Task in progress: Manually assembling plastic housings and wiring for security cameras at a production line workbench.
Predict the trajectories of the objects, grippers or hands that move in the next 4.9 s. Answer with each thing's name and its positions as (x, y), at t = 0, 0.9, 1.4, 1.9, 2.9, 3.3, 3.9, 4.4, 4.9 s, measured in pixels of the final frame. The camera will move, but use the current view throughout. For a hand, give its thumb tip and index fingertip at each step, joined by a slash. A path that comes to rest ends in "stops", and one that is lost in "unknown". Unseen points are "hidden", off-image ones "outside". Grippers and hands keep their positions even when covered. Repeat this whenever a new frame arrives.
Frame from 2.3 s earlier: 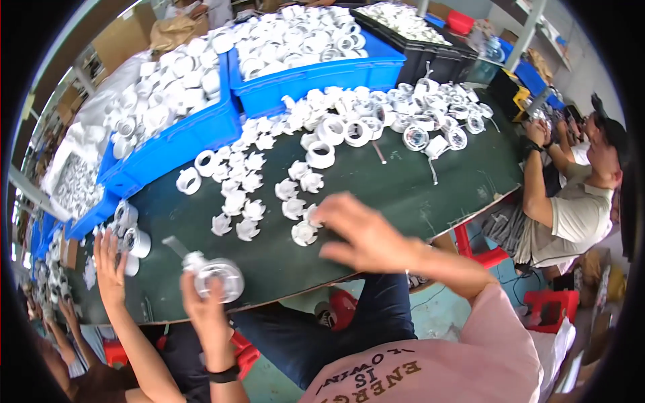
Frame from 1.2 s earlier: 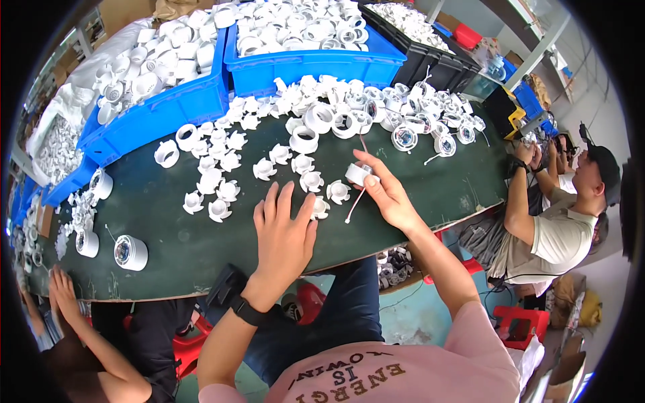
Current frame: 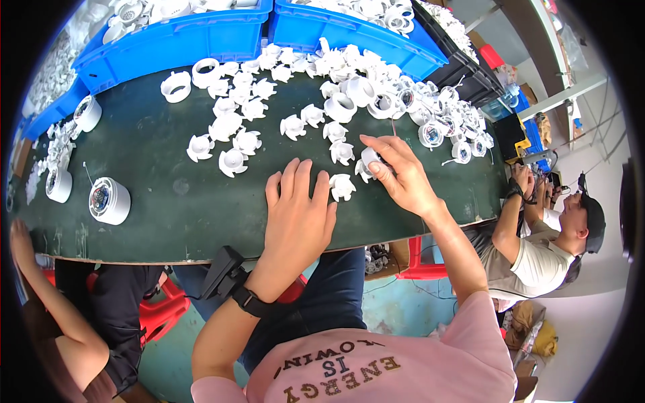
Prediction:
round white wired base: (371, 160) (368, 152) (333, 206) (270, 215) (286, 223) (279, 243) (280, 269) (343, 202) (328, 226)
white plastic impeller: (362, 170) hidden hidden (279, 229) hidden hidden hidden hidden hidden
white ring cover: (360, 91) (360, 91) (360, 91) (362, 94) (311, 223) (310, 235) (319, 272) (339, 184) (330, 207)
right hand: (372, 165)/(367, 140) (361, 173)/(357, 151) (327, 204)/(322, 158) (372, 101)/(366, 115) (316, 251)/(313, 203) (313, 261)/(308, 210) (318, 307)/(313, 222) (326, 222)/(352, 163) (321, 238)/(353, 190)

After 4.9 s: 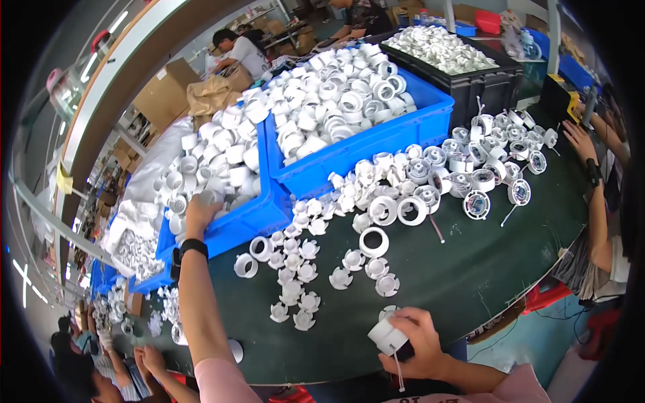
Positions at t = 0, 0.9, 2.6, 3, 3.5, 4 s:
round white wired base: (392, 342) (371, 355) (235, 332) stops
white ring cover: (384, 332) (340, 377) hidden hidden hidden hidden
white cylindrical outer shell: (210, 196) (344, 372) (244, 335) stops
round white wired base: (476, 205) (476, 205) (399, 275) (408, 273) stops
white plastic impeller: (387, 285) (387, 285) (387, 285) (405, 280) (405, 276) hidden
left hand: (220, 204)/(200, 195) (353, 387)/(333, 351) (255, 345)/(228, 335) (317, 344)/(297, 331) (317, 345)/(298, 332) (325, 346)/(304, 331)
right hand: (382, 356)/(395, 319) (364, 391)/(343, 359) (413, 278)/(396, 252) (419, 275)/(403, 253) (417, 274)/(406, 248) (405, 285)/(396, 259)

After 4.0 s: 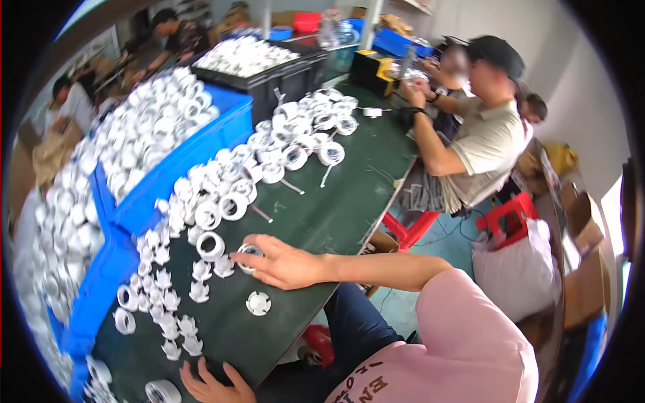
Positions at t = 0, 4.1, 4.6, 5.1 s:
round white wired base: (249, 258) (310, 264) (309, 264) (303, 266)
right hand: (257, 274)/(236, 255) (305, 286)/(305, 255) (307, 283)/(305, 252) (300, 283)/(299, 251)

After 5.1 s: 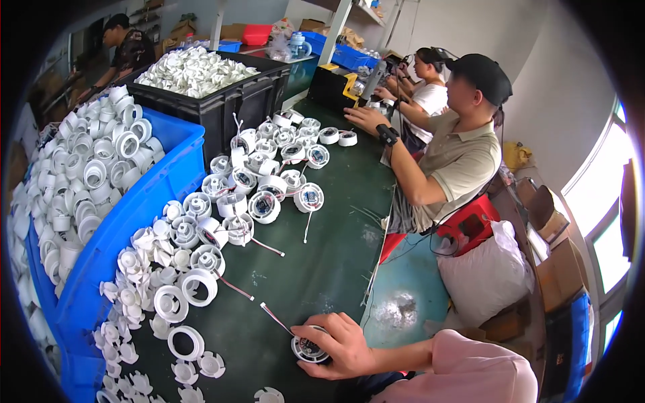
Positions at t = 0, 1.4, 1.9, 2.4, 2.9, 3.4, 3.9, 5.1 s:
round white wired base: (310, 345) outside hidden hidden hidden hidden outside hidden
handful of white ring covers: hidden hidden hidden hidden (114, 143) (76, 183) (155, 337) (140, 363)
right hand: (306, 357)/(300, 327) (262, 401)/(219, 386) (107, 175)/(108, 130) (110, 167)/(113, 140) (110, 158)/(112, 136) (82, 185)/(74, 161) (159, 340)/(118, 331) (144, 356)/(114, 340)

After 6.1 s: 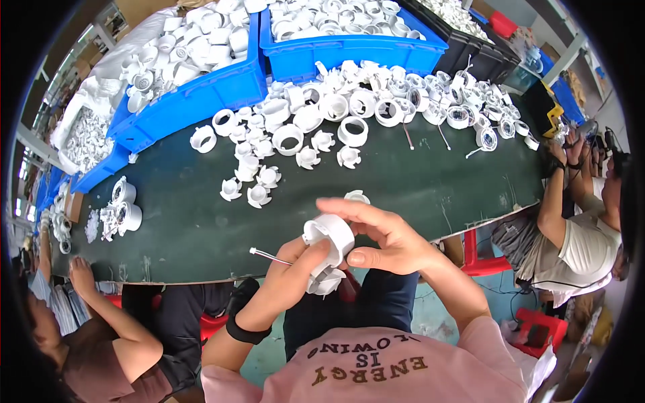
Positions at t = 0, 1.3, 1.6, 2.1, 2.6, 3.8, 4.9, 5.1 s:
round white wired base: (316, 264) (298, 265) (316, 255) (318, 262) (312, 273) hidden (375, 161) (367, 167)
white plastic impeller: (324, 282) (337, 257) (338, 252) hidden hidden hidden hidden hidden
white ring cover: (331, 237) (376, 244) (356, 251) (349, 260) (344, 271) (316, 226) (358, 174) (352, 170)
left hand: (322, 239)/(341, 240) (315, 239)/(330, 235) (297, 226)/(332, 232) (320, 244)/(331, 236) (320, 263)/(324, 240) (305, 211)/(333, 204) (207, 55)/(202, 62) (198, 40)/(196, 43)
right hand: (346, 261)/(324, 200) (368, 270)/(378, 219) (352, 275)/(359, 223) (341, 285)/(352, 230) (329, 303)/(345, 245) (338, 236)/(325, 210) (380, 175)/(353, 158) (372, 187)/(352, 155)

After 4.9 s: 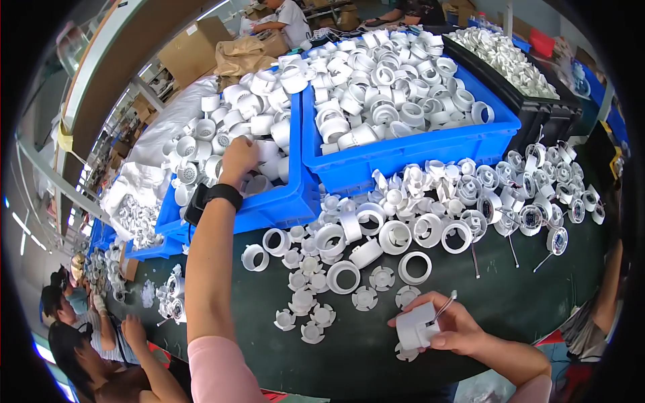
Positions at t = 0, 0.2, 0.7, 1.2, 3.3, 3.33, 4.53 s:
round white wired base: (428, 322) (420, 320) (421, 358) (401, 377) (228, 339) stops
white ring cover: (410, 329) (404, 325) (407, 367) hidden hidden hidden hidden
white cylindrical outer shell: hidden hidden (382, 358) (380, 378) (238, 342) stops
round white wired base: (557, 240) (557, 240) (557, 240) (557, 240) (416, 341) (417, 341) (353, 396)
white plastic impeller: (406, 353) (406, 353) (406, 353) (406, 353) (400, 349) (401, 348) (370, 400)
white ring cover: (414, 268) (414, 268) (414, 268) (414, 268) (414, 268) (414, 268) (398, 382)
left hand: (253, 147)/(249, 152) (236, 137)/(236, 139) (372, 364)/(380, 357) (359, 392)/(384, 357) (334, 371)/(331, 368) (335, 372)/(331, 369) (351, 393)/(359, 362)
right hand: (430, 340)/(409, 303) (420, 347)/(407, 303) (416, 388)/(422, 342) outside/(409, 360) (413, 351)/(416, 321) (413, 351)/(416, 322) (403, 385)/(400, 346)

